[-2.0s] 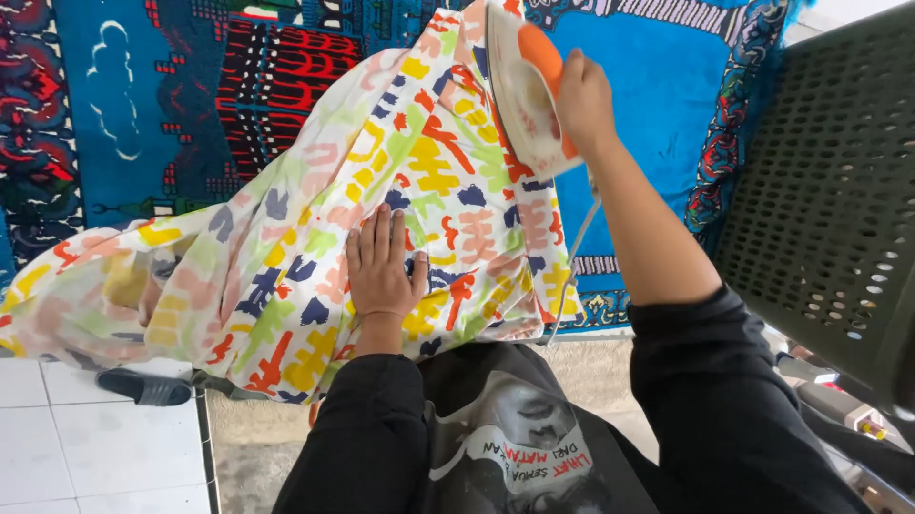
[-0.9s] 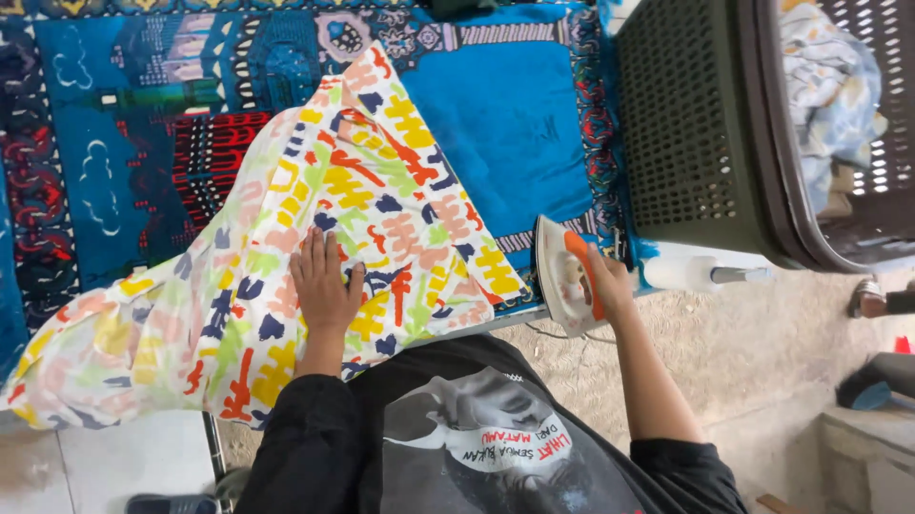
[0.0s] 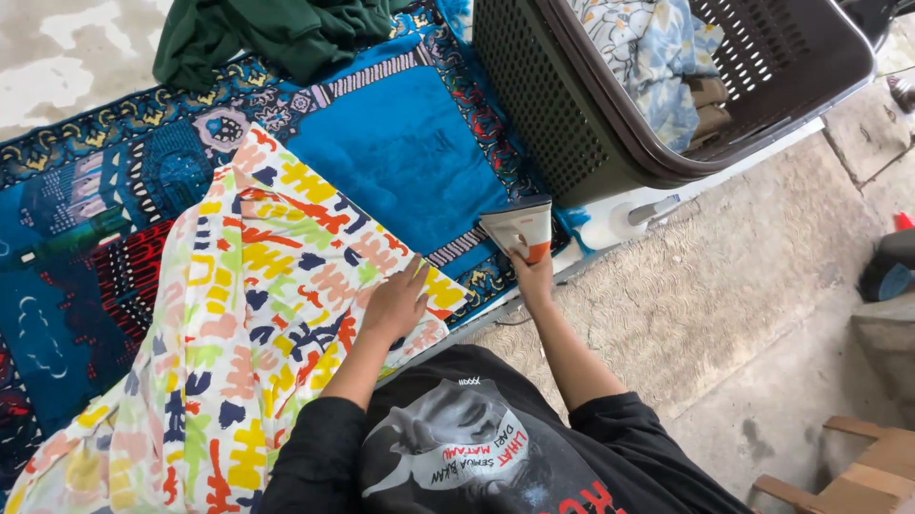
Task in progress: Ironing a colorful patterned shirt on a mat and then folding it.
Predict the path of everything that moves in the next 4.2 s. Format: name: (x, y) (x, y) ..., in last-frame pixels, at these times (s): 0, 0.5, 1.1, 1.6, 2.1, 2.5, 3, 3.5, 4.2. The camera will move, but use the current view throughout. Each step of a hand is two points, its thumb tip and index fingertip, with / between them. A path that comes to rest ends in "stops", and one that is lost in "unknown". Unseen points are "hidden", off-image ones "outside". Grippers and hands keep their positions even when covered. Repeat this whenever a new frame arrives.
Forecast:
colorful patterned shirt: (243, 336) (247, 342) (230, 347) (262, 338) (271, 325) (265, 333) (148, 292) (54, 225) (110, 260)
left hand: (426, 297)/(428, 268) (429, 288)/(431, 280) (379, 316)/(380, 306) (375, 318)/(367, 295) (333, 446)/(281, 439) (208, 483)/(202, 494) outside outside (241, 440)/(220, 418)
right hand: (510, 252)/(524, 238) (515, 326)/(516, 318) (400, 338)/(387, 309) (458, 289)/(459, 282) (457, 296)/(458, 291) (457, 304)/(457, 297) (369, 362)/(363, 344) (235, 449)/(230, 432) (302, 213)/(307, 191)

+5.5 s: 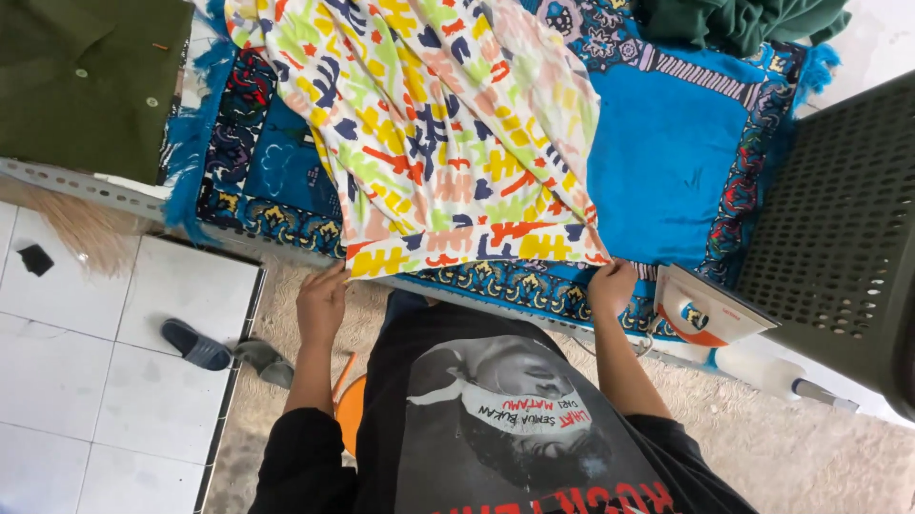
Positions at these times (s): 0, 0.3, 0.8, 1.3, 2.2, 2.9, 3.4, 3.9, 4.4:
left hand: (341, 280)/(350, 268) (416, 286)/(409, 246) (383, 279)/(404, 253) (368, 277)/(376, 263) (371, 265)/(361, 264) (472, 274)/(483, 245) (460, 242)/(457, 240) (459, 241)/(455, 238) (487, 249)/(502, 238)
right hand: (611, 262)/(613, 263) (543, 237)/(541, 212) (555, 268)/(559, 227) (613, 250)/(593, 228) (547, 265)/(553, 236) (521, 245)/(506, 235) (536, 232)/(540, 224) (532, 229)/(539, 225) (528, 228)/(533, 235)

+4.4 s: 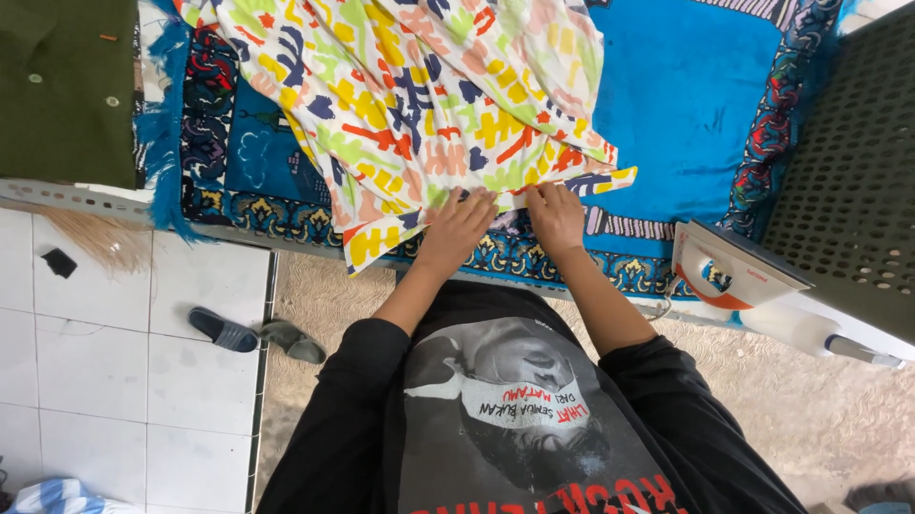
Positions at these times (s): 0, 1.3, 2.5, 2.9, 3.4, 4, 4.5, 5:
colorful patterned shirt: (429, 100) (428, 91) (429, 86) (426, 90) (411, 58) stops
white and orange iron: (732, 268) (732, 268) (732, 268) (732, 268) (732, 268) (732, 268) (735, 246) (499, 220)
left hand: (481, 219)/(496, 206) (476, 230)/(498, 206) (363, 239)/(347, 241) (370, 235)/(344, 207) (466, 250)/(473, 210) stops
right hand: (526, 190)/(532, 198) (540, 207)/(559, 171) (508, 189)/(546, 157) (507, 188)/(545, 156) (513, 191)/(549, 155) (653, 301)/(709, 320) (722, 258)/(765, 270) (493, 210)/(515, 200)

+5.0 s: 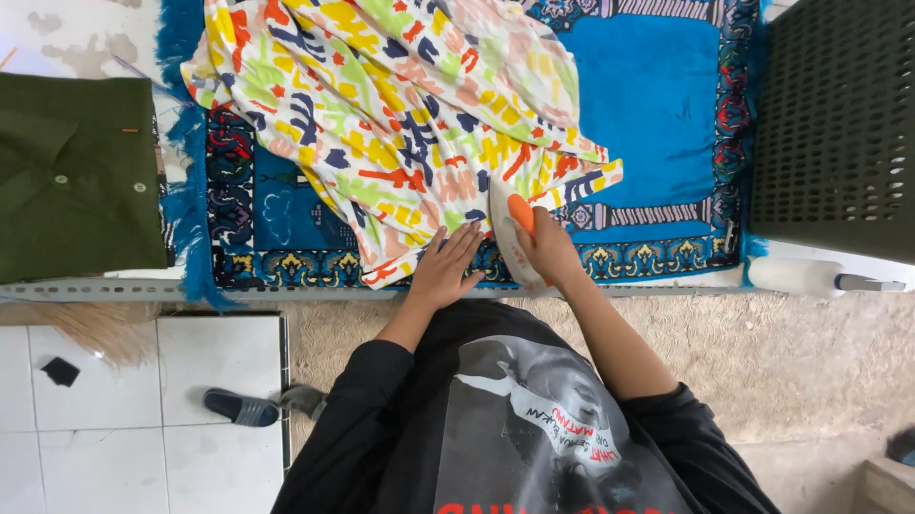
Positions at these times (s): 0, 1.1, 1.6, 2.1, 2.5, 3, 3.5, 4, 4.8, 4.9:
white and orange iron: (518, 236) (528, 220) (551, 204) (570, 209) (560, 222) (593, 200) (611, 212) (600, 224) (581, 225) (580, 221)
left hand: (487, 273)/(485, 232) (496, 239)/(496, 203) (498, 246)/(507, 211) (498, 244)/(508, 212) (498, 244)/(509, 212) (498, 244)/(509, 211) (501, 244)/(511, 211) (500, 244)/(512, 212) (495, 245)/(506, 214) (489, 252)/(498, 219)
right hand: (512, 227)/(528, 215) (535, 230)/(546, 215) (555, 211)/(569, 198) (572, 216)/(586, 210) (564, 235)/(574, 227) (593, 211)/(605, 199) (614, 218)/(625, 215) (596, 235)/(610, 229) (600, 207)/(596, 219) (602, 202)/(597, 214)

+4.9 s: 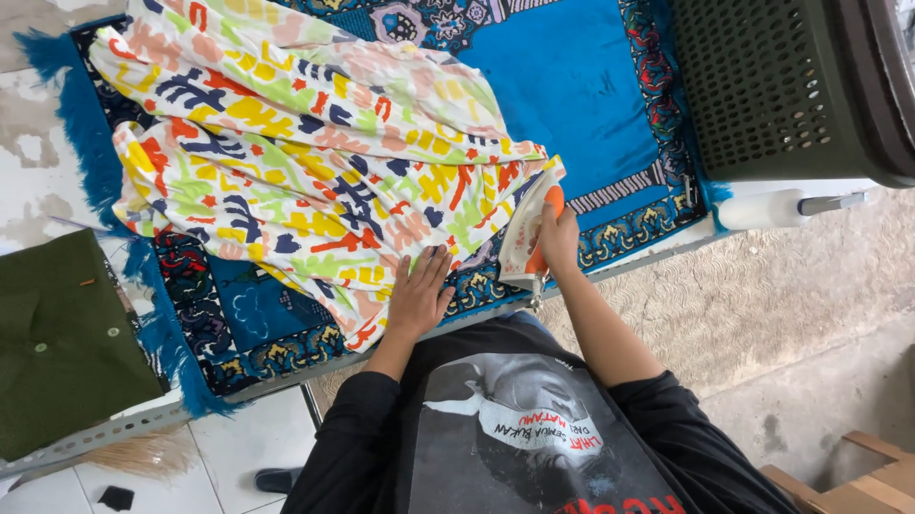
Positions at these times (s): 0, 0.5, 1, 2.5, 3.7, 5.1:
colorful patterned shirt: (329, 154) (329, 154) (335, 171) (359, 196) (359, 185) (378, 177)
white and orange iron: (530, 231) (537, 218) (522, 225) (549, 212) (442, 294) (407, 330)
left hand: (455, 286)/(454, 252) (396, 338)/(385, 307) (384, 342)/(362, 329) (368, 351)/(348, 350) (364, 346)/(360, 346) (352, 355)/(363, 347)
right hand: (548, 204)/(549, 214) (562, 186)/(567, 195) (532, 187)/(540, 203) (571, 224)/(557, 208) (457, 304)/(440, 289) (419, 337)/(412, 324)

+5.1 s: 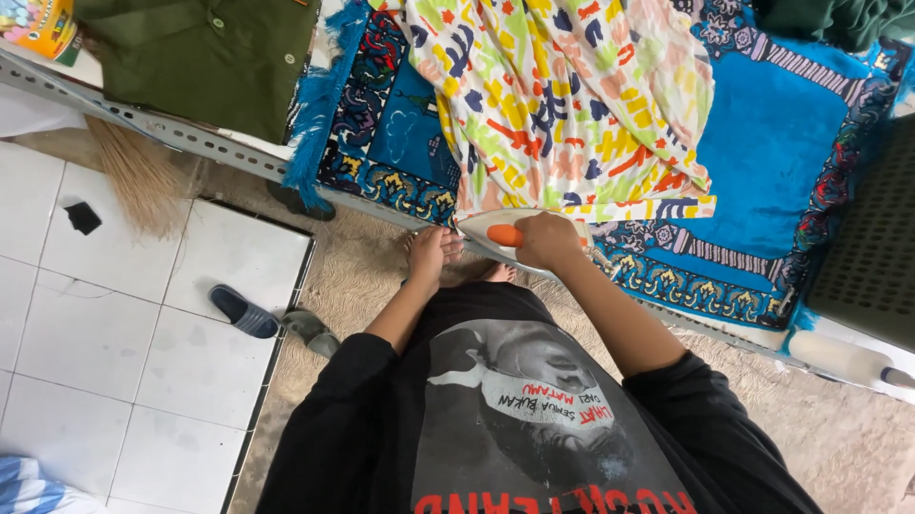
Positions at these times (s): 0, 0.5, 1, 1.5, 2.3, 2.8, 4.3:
colorful patterned shirt: (572, 100) (563, 89) (557, 97) (548, 106) (540, 85) stops
white and orange iron: (515, 237) (557, 236) (521, 235) (635, 245) (650, 248) (750, 248) (791, 301)
left hand: (442, 228)/(450, 229) (465, 228)/(449, 226) (465, 231)/(448, 227) (464, 229)/(445, 226) (510, 246)/(512, 206) (511, 246)/(512, 206) (473, 259)/(485, 229)
right hand: (525, 248)/(519, 235) (566, 249)/(561, 236) (531, 247)/(531, 237) (645, 252)/(640, 246) (658, 248)/(668, 248) (766, 245)/(779, 243) (886, 364)/outside

